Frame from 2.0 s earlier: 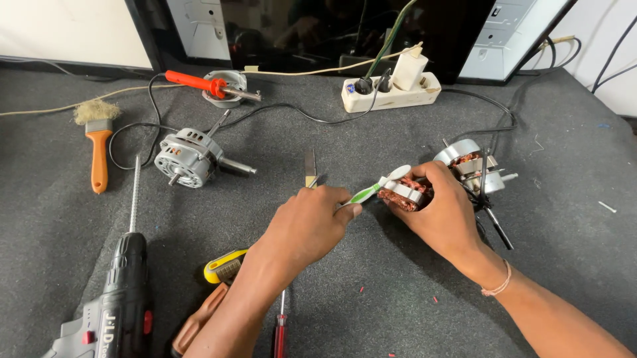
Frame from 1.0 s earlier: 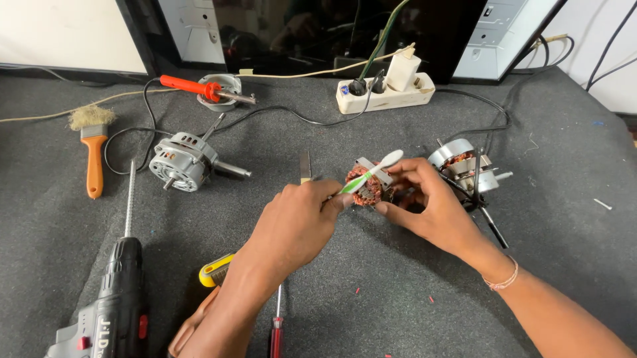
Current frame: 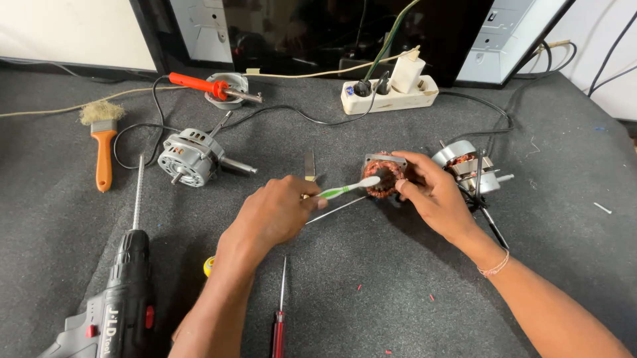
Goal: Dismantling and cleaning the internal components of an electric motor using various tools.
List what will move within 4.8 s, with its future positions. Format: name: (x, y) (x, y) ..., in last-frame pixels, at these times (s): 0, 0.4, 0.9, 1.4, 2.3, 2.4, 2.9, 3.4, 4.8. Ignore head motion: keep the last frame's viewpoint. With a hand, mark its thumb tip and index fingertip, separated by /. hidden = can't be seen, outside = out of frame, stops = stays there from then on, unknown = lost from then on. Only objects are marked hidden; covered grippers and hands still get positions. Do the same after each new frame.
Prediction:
green and white toothbrush: (335, 192) (326, 183) (338, 178) (347, 182) (333, 192) (322, 186) (329, 189) (342, 205) (286, 173)
motor stator with copper windings: (383, 175) (386, 175) (384, 179) (375, 180) (367, 184) (366, 183) (365, 188) (364, 200) (372, 181)
left hand: (316, 203)/(321, 207) (313, 197)/(319, 202) (326, 194)/(330, 197) (333, 198)/(337, 196) (312, 201)/(318, 198) (298, 195)/(308, 192) (310, 202)/(316, 196) (325, 215)/(329, 216) (274, 187)/(273, 190)
right hand: (399, 184)/(392, 155) (402, 182)/(393, 155) (401, 183)/(392, 156) (389, 190)/(392, 160) (377, 200)/(377, 163) (378, 199)/(378, 163) (375, 207)/(375, 167) (379, 212)/(372, 174) (378, 207)/(378, 160)

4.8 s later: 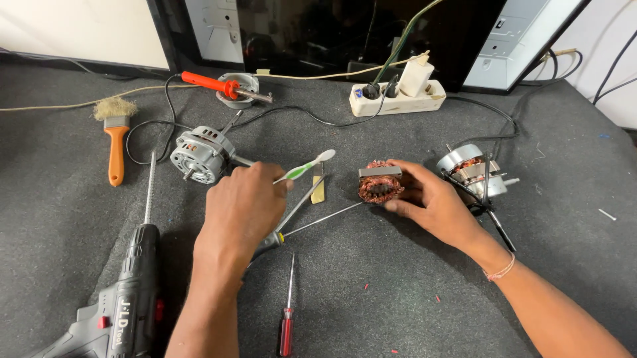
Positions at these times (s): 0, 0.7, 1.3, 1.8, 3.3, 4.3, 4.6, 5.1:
green and white toothbrush: (297, 172) (355, 186) (368, 192) (334, 175) (347, 192) (355, 191) (333, 190) (293, 177)
left hand: (285, 185)/(283, 189) (336, 201)/(343, 196) (348, 202)/(350, 200) (314, 187)/(317, 189) (321, 198)/(329, 193) (333, 200)/(341, 195) (310, 197)/(320, 192) (275, 186)/(276, 185)
right hand: (386, 209)/(388, 163) (392, 186)/(398, 156) (385, 200)/(392, 163) (392, 201)/(395, 165) stops

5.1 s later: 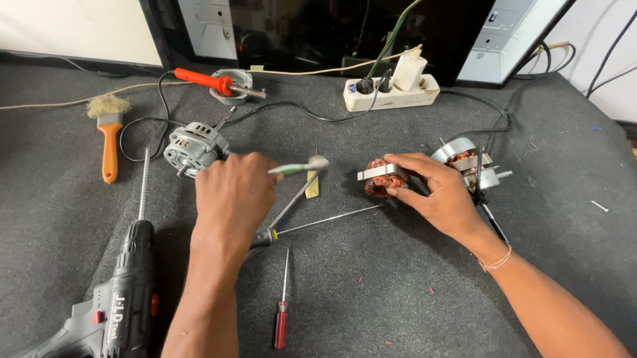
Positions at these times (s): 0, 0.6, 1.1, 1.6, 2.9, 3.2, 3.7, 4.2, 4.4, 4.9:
green and white toothbrush: (290, 169) (352, 192) (340, 201) (320, 209) (368, 189) (351, 188) (346, 189) (340, 209) (334, 211) (300, 204)
motor stator with copper windings: (382, 178) (379, 197) (379, 197) (383, 199) (394, 187) (391, 188) (391, 191) (375, 211) stops
left hand: (271, 178)/(273, 177) (329, 200)/(326, 199) (320, 212)/(311, 215) (297, 218)/(290, 222) (346, 200)/(347, 197) (325, 195)/(324, 191) (318, 197)/(317, 194) (315, 219)/(311, 213) (311, 218)/(307, 213) (275, 213)/(276, 217)
right hand: (388, 192)/(386, 158) (391, 208)/(377, 172) (388, 211)/(378, 183) (400, 206)/(383, 191) (398, 187)/(400, 163) (394, 188)/(397, 167) (384, 197)/(393, 173) (373, 234)/(374, 211) (374, 232)/(377, 206) (373, 234)/(379, 208)

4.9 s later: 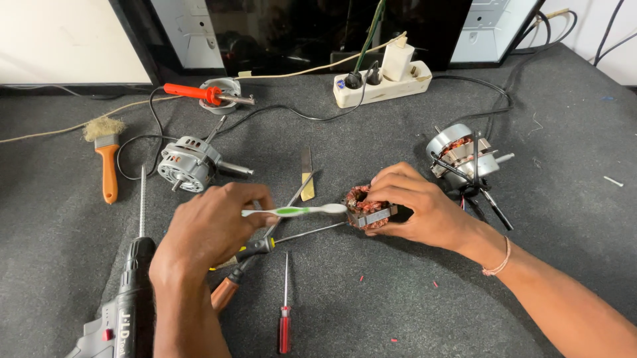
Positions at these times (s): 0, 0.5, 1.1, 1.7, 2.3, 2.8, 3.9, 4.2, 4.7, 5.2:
green and white toothbrush: (289, 212) (314, 214) (310, 205) (292, 171) (343, 195) (309, 176) (264, 183) (267, 183) (246, 199) (246, 199)
motor stator with copper windings: (369, 208) (370, 210) (369, 202) (355, 191) (366, 176) (368, 178) (375, 169) (377, 170) (376, 171) (377, 177)
left hand: (264, 224)/(266, 227) (292, 227)/(294, 229) (289, 218)/(292, 219) (280, 191)/(277, 194) (324, 210)/(326, 208) (293, 193)/(292, 194) (264, 196)/(244, 188) (274, 189)/(243, 186) (320, 187)/(290, 176) (302, 179)/(289, 173)
right hand: (366, 233)/(369, 206) (369, 227)/(367, 206) (370, 221)/(364, 187) (359, 215)/(362, 179) (366, 198)/(373, 171) (369, 192)/(374, 167) (376, 177)/(379, 147) (377, 175)/(379, 146) (376, 179)/(375, 146) (382, 189)/(371, 156)

